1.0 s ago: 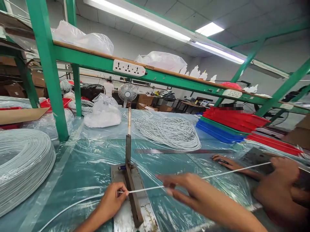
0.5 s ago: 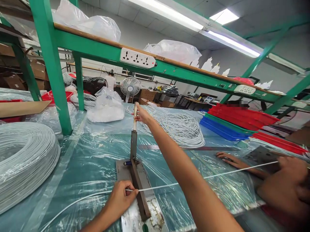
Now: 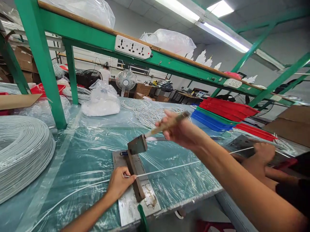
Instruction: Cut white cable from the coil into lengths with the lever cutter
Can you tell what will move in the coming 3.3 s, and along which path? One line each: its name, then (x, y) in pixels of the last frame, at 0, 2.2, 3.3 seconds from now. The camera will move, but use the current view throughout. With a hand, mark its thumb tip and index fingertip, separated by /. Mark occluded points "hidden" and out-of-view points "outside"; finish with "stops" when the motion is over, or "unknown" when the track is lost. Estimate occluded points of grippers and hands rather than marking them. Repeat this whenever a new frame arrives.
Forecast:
lever cutter arm with wooden handle: (157, 130) hidden (137, 114)
white cable: (132, 177) (114, 181) (109, 148)
left hand: (135, 175)/(128, 180) (134, 168)/(124, 175) (111, 148)/(113, 158)

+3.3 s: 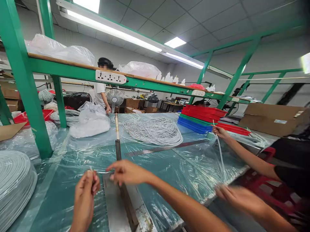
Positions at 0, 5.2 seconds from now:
white cable: (92, 171) (120, 210)
left hand: (93, 171)/(97, 182) (120, 211)/(124, 215)

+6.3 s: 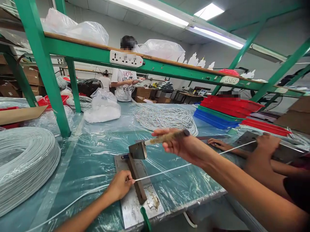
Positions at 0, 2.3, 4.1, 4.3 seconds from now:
lever cutter arm with wooden handle: (157, 140) (163, 199) hidden (161, 198)
white cable: (132, 181) hidden (115, 188) (115, 184)
right hand: (161, 128)/(156, 132) (167, 223)/(161, 212) unknown

